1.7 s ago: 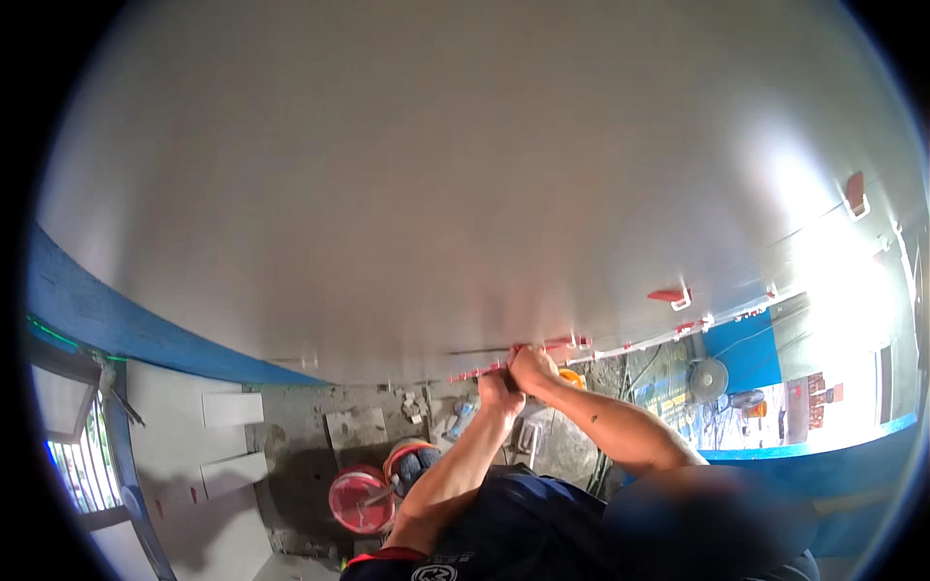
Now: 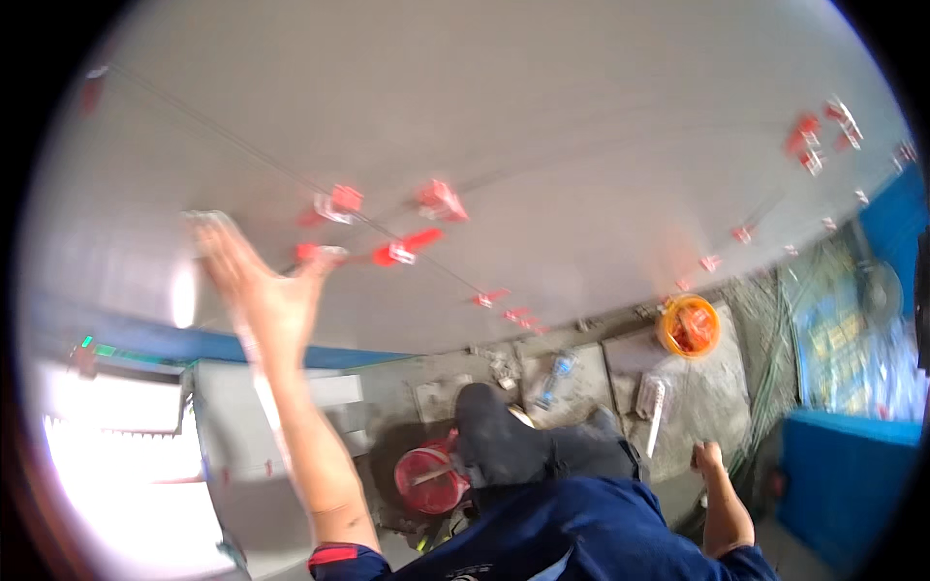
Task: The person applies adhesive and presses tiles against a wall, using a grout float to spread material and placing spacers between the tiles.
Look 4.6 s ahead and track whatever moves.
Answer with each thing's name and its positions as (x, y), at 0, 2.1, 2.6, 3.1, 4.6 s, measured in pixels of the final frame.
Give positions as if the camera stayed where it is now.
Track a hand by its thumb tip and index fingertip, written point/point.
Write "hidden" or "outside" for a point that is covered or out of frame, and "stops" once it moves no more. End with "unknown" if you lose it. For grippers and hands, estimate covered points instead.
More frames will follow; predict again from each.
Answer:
right hand: (697, 443)/(697, 449) (672, 419)/(668, 426) (681, 349)/(679, 352) (676, 336)/(679, 336) (218, 286)/(218, 279)

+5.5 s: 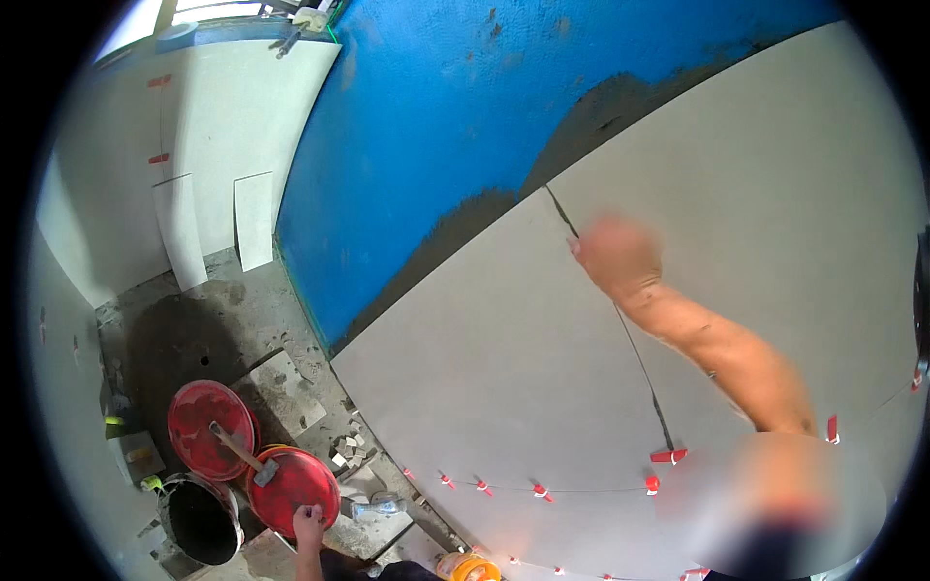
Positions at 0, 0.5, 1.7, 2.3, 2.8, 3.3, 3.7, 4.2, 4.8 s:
red tile leveling wedge: (581, 242) (575, 245) (567, 254) (566, 254) (565, 256) (572, 251) stops
left hand: (316, 505)/(318, 513) (295, 507)/(299, 513) (373, 478)/(372, 482) (342, 519)/(339, 522) (387, 506)/(379, 506) (321, 558)/(317, 559) (325, 557)/(321, 557) (314, 569)/(312, 573) (514, 272)/(499, 273)
right hand: (571, 243)/(610, 238) (576, 242)/(603, 247) (582, 239)/(615, 252) (572, 240)/(600, 246) (576, 236)/(591, 245) (579, 221)/(599, 205) (536, 148)/(564, 135) (567, 112)/(590, 97) (765, 389)/(793, 358)

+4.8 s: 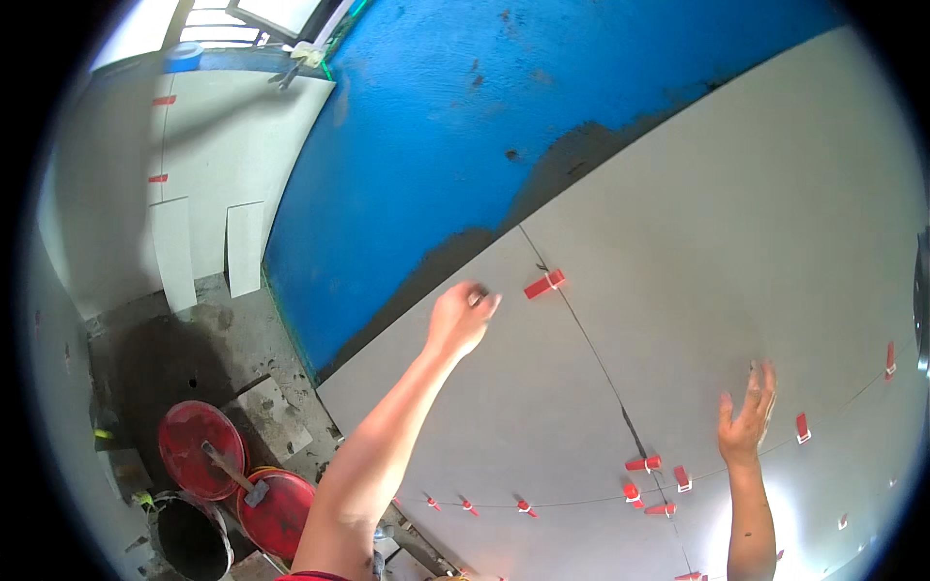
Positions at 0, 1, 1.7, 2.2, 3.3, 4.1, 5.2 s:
left hand: (494, 303)/(481, 304) (516, 230)/(485, 244) (501, 297)/(490, 318) (576, 345)/(549, 353) (690, 364)/(704, 332) (658, 317)/(679, 285) (610, 315)/(619, 269)
right hand: (730, 396)/(754, 365) (720, 411)/(748, 379) (715, 394)/(734, 363) (630, 488)/(637, 490) (644, 447)/(648, 449) (634, 442)/(642, 444) (537, 450)/(544, 454)

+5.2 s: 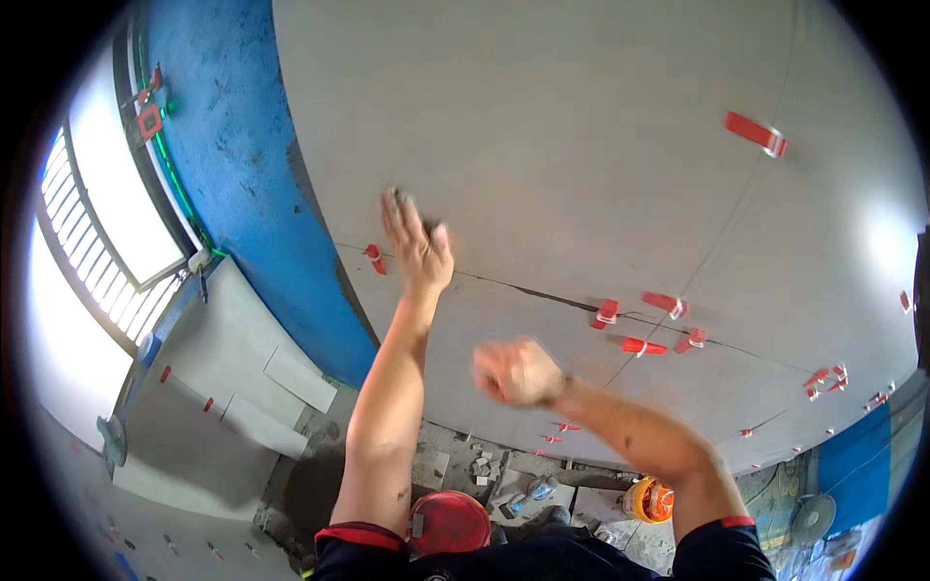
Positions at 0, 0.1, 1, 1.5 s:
left hand: (449, 227)/(416, 193) (453, 268)/(415, 240) (634, 317)/(629, 251) (637, 316)/(628, 255)
right hand: (490, 377)/(497, 376) (522, 443)/(531, 444) (592, 566)/(593, 568) (614, 575)/(612, 578)

